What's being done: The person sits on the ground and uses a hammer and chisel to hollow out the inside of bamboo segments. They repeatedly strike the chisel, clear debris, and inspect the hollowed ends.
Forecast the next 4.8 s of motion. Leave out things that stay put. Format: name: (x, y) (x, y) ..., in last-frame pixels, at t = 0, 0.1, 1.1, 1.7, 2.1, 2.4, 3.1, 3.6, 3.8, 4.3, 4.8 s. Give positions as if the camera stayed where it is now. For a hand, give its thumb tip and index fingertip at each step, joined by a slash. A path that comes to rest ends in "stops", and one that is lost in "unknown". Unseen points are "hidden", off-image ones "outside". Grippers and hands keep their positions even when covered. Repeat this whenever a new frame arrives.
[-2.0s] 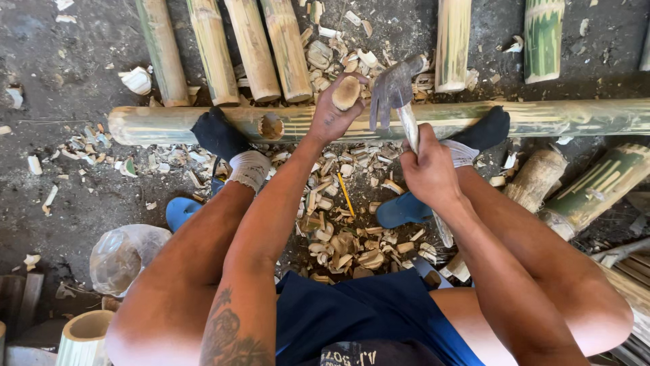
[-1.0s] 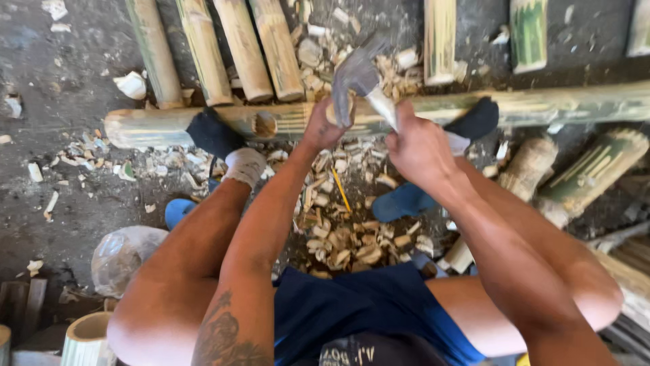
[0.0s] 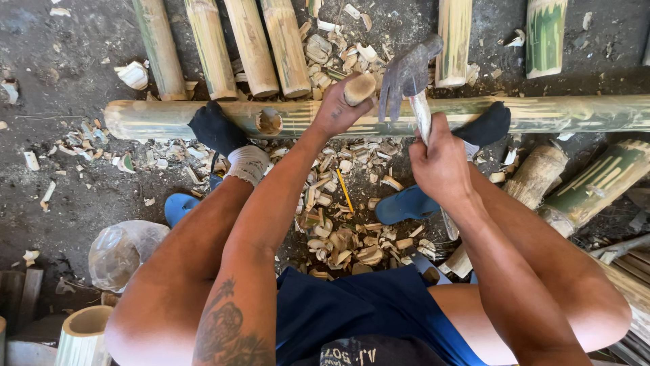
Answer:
claw hammer with wooden handle: (417, 102) (415, 101) (365, 109) (369, 111) (385, 104) (380, 102) (369, 80) (335, 88) (340, 78) (354, 96) (405, 121)
wooden-handled chisel: (353, 97) (355, 101) (334, 119) (326, 103) (302, 99) (307, 91) (298, 90) (317, 105) (317, 101) (328, 117) (338, 132)
left hand: (377, 103)/(372, 83) (379, 109)/(374, 85) (358, 125)/(354, 105) (348, 103)/(341, 90) (322, 94)/(308, 84) (328, 79)/(308, 73) (317, 78)/(305, 74) (333, 94)/(323, 82) (335, 95)/(329, 91) (334, 107)/(332, 101) (358, 140)/(347, 126)
right hand: (422, 144)/(426, 134) (418, 143)/(421, 133) (390, 136)/(396, 115) (385, 150)/(392, 137) (393, 140)/(397, 132) (389, 139)/(392, 129) (383, 117)/(386, 102) (373, 115)/(374, 96) (370, 111)/(372, 96) (381, 125)/(385, 107) (402, 140)/(411, 124)

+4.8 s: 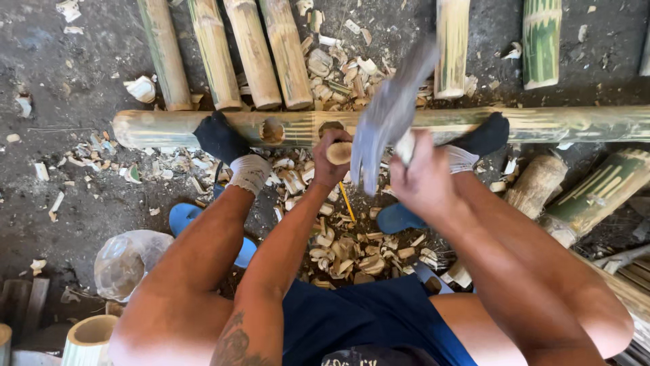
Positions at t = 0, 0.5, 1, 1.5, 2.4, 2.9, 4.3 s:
claw hammer with wooden handle: (399, 137) (403, 127) (390, 97) (338, 105) (398, 178) (405, 194) (377, 153)
wooden-handled chisel: (336, 147) (313, 91) (317, 108) (312, 125) (322, 129) (349, 166) (342, 145)
left hand: (356, 155)/(345, 141) (321, 82)/(299, 73) (337, 104)/(321, 91) (333, 128)/(325, 117) (346, 130)/(327, 109) (360, 198)/(374, 170) (372, 158)/(374, 138)
right hand: (397, 155)/(405, 140) (403, 157)/(407, 149) (395, 134)/(399, 118) (365, 139)/(367, 120) (396, 187)/(403, 177) (395, 202)/(406, 196) (382, 173)/(385, 178)

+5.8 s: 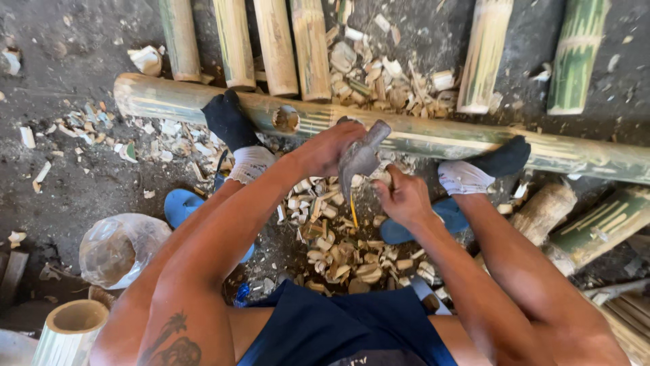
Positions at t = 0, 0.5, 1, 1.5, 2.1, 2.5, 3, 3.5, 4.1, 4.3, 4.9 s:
claw hammer with wooden handle: (374, 171) (377, 159) (436, 166) (407, 211) (376, 230) (368, 239) (389, 182) (376, 178) (366, 215) (369, 206) (377, 240)
wooden-handled chisel: (347, 137) (348, 145) (368, 94) (361, 174) (360, 174) (360, 172) (356, 152) (350, 142) (356, 155) stops
left hand: (356, 177)/(372, 146) (361, 165)/(367, 137) (382, 114)/(377, 72) (351, 185)/(378, 188) (348, 188)/(370, 186) (350, 191)/(377, 178) (353, 181)/(377, 163) (347, 168)/(369, 146) (360, 175)/(367, 157) (359, 174)/(367, 152) (359, 167)/(370, 142)
right hand: (376, 185)/(385, 182) (381, 171)/(388, 168) (430, 178)/(430, 187) (404, 222)/(419, 223) (380, 244)/(407, 236) (375, 244)/(400, 233) (376, 205)/(402, 204) (376, 193)/(396, 198) (371, 227)/(396, 222) (374, 223)/(400, 219) (367, 224)/(390, 211)

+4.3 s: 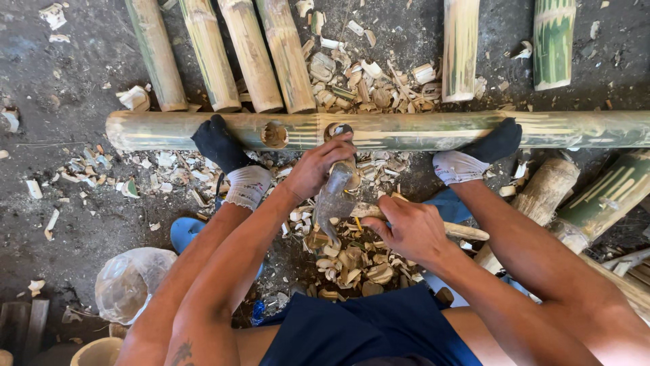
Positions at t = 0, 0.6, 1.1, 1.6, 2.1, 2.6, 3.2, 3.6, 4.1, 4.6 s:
claw hammer with wooden handle: (359, 209) (366, 245) (367, 177) (411, 173) (392, 210) (406, 195) (397, 211) (370, 221) (316, 222) (337, 176)
wooden-handled chisel: (341, 158) (341, 157) (337, 151) (358, 159) (354, 152) (357, 152) (334, 170) (319, 161) (317, 157) (328, 146)
left hand: (346, 177)/(350, 155) (345, 170)/(351, 144) (340, 167)/(353, 142) (363, 167)/(369, 162) (352, 167)/(368, 151) (368, 178)/(378, 161) (326, 187)/(351, 175) (315, 178)/(333, 165) (315, 175)/(335, 154) (322, 174)/(340, 150)
right hand: (365, 226)/(391, 218) (352, 231)/(376, 213) (375, 187)/(387, 185) (411, 189)/(424, 195) (384, 210)/(400, 207) (403, 204)/(414, 204) (393, 222)/(406, 222) (373, 232)/(388, 223) (328, 225)/(355, 212) (328, 201)/(358, 192)

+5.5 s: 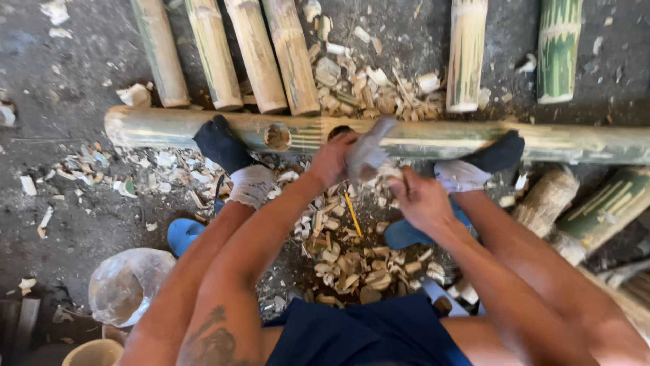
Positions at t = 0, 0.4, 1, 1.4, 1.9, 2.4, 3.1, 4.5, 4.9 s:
claw hammer with wooden handle: (384, 168) (415, 187) (373, 209) (376, 168) (361, 133) (408, 185) (340, 258) (413, 162) (414, 167)
wooden-handled chisel: (345, 148) (358, 165) (348, 156) (344, 146) (336, 125) (346, 166) (333, 158) (355, 94) (363, 127)
left hand: (355, 170)/(365, 147) (356, 177)/(376, 170) (347, 177)/(367, 166) (346, 172)/(356, 161) (349, 146)/(353, 121) (338, 181)/(354, 168) (329, 179)/(340, 158) (354, 112)/(344, 70) (344, 149)/(352, 107)
right hand: (389, 178)/(398, 176) (415, 200)/(424, 202) (373, 222)/(395, 223) (381, 182)/(389, 183) (370, 154)/(380, 157) (407, 197)/(413, 205) (344, 269)/(360, 241) (410, 175)/(410, 184) (406, 177)/(397, 176)

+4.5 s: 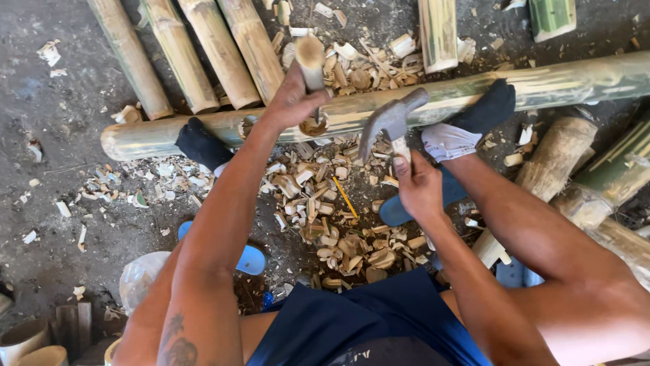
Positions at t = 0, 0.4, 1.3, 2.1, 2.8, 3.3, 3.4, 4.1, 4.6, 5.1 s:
claw hammer with wooden handle: (398, 140) (398, 146) (336, 137) (325, 142) (369, 179) hidden hidden hidden (372, 155) (378, 150)
wooden-handled chisel: (312, 79) (324, 113) (307, 127) (274, 133) (327, 173) (312, 181) stops
short pale bamboo segment: (178, 51) (178, 51) (178, 51) (178, 51) (178, 51) (178, 51) (178, 51) (211, 67) (253, 59) (290, 91)
left hand: (332, 96)/(315, 53) (327, 136)/(329, 91) (340, 145)/(341, 117) (278, 115)/(271, 105) (344, 167)/(318, 145) (243, 98)/(225, 84) (220, 84)/(186, 67) (244, 91)/(242, 92) (281, 63)/(228, 41) (327, 116)/(264, 63)
right hand: (395, 156)/(400, 165) (388, 159)/(383, 158) (344, 150)/(346, 148) (335, 145)/(344, 154) (376, 180)/(383, 183) (268, 120)/(274, 116) (251, 115)/(257, 112) (269, 92)/(273, 93) (374, 167)/(376, 146) (392, 168)/(395, 160)

